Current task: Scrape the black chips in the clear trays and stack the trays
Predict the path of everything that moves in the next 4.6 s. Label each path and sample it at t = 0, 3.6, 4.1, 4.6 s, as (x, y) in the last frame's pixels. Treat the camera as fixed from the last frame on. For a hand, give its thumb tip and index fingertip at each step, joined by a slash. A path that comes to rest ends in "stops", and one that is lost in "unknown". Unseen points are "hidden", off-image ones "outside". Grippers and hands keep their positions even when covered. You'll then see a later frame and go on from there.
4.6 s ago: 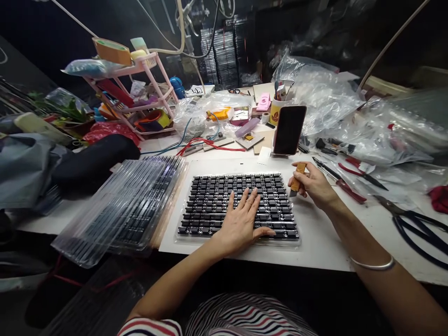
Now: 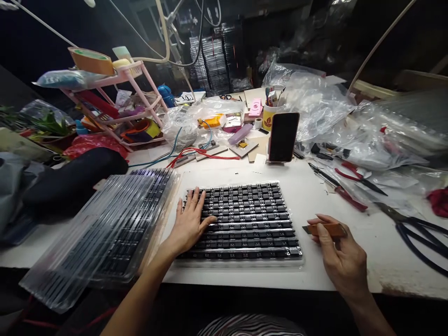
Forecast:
orange utility knife: (326, 230) (328, 203) stops
empty clear plastic tray: (94, 235) (86, 238) (55, 250) (215, 226)
left hand: (214, 214)/(204, 191) (37, 300)/(12, 300) (32, 298)/(20, 296) (140, 251)/(142, 234)

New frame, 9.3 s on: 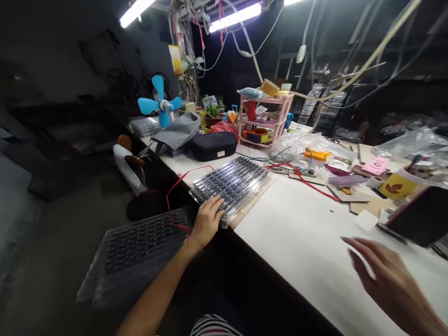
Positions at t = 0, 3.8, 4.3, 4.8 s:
clear tray of black chips: (231, 187) (302, 247) (290, 230) (326, 265)
empty clear plastic tray: (231, 184) (302, 244) (290, 227) (325, 262)
left hand: (223, 208)/(226, 199) (268, 225)/(276, 220) (284, 212)/(283, 207) (277, 209)/(281, 200)

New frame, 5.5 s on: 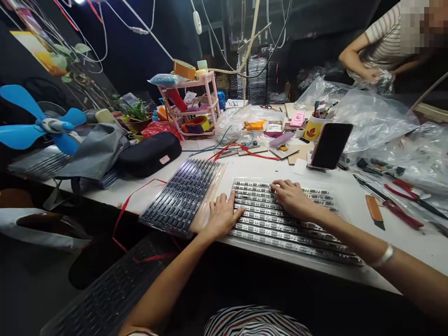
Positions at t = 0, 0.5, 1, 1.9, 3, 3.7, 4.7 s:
clear tray of black chips: (288, 219) (251, 210) (251, 217) (288, 221) (293, 219) stops
empty clear plastic tray: (288, 217) (255, 207) (255, 214) (289, 220) (294, 218) (213, 172) (176, 194)
left hand: (243, 206)/(234, 190) (244, 210)/(233, 194) (245, 210)/(234, 195) (232, 210)/(234, 193) (235, 211)/(234, 199) (167, 200)/(154, 189) (237, 198)/(238, 200)

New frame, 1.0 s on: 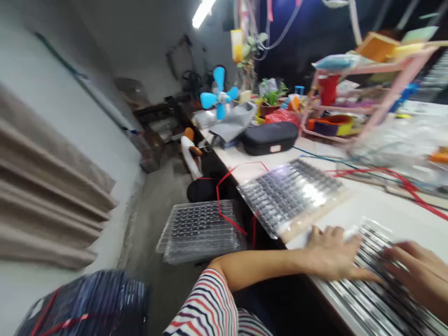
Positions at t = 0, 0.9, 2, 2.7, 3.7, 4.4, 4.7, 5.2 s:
clear tray of black chips: (382, 289) outside outside outside outside outside outside outside
empty clear plastic tray: (382, 287) outside outside (350, 191) (293, 188) stops
left hand: (386, 277)/(357, 235) (350, 253)/(363, 234) (359, 260)/(359, 242) (288, 190)/(275, 171) (366, 245)/(363, 247) (371, 241)/(357, 219) (387, 253)/(365, 219) (388, 290)/(391, 245)
right hand: (376, 257)/(379, 263) (383, 251)/(375, 254) unknown

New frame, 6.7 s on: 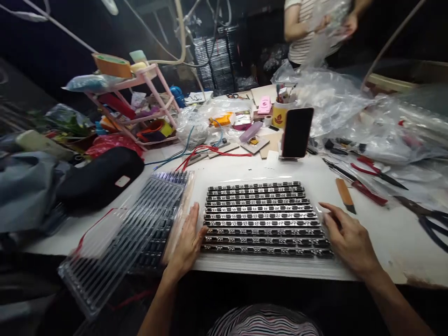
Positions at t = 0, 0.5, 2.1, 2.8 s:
clear tray of black chips: (260, 219) (259, 220) (270, 220) (270, 220)
empty clear plastic tray: (122, 241) (122, 241) (242, 219) (268, 223)
left hand: (205, 225)/(196, 203) (201, 228)/(198, 210) (148, 244)/(157, 228) (197, 225)/(201, 221)
right hand: (326, 216)/(320, 205) (325, 217)/(319, 205) (312, 203)/(302, 191) unknown

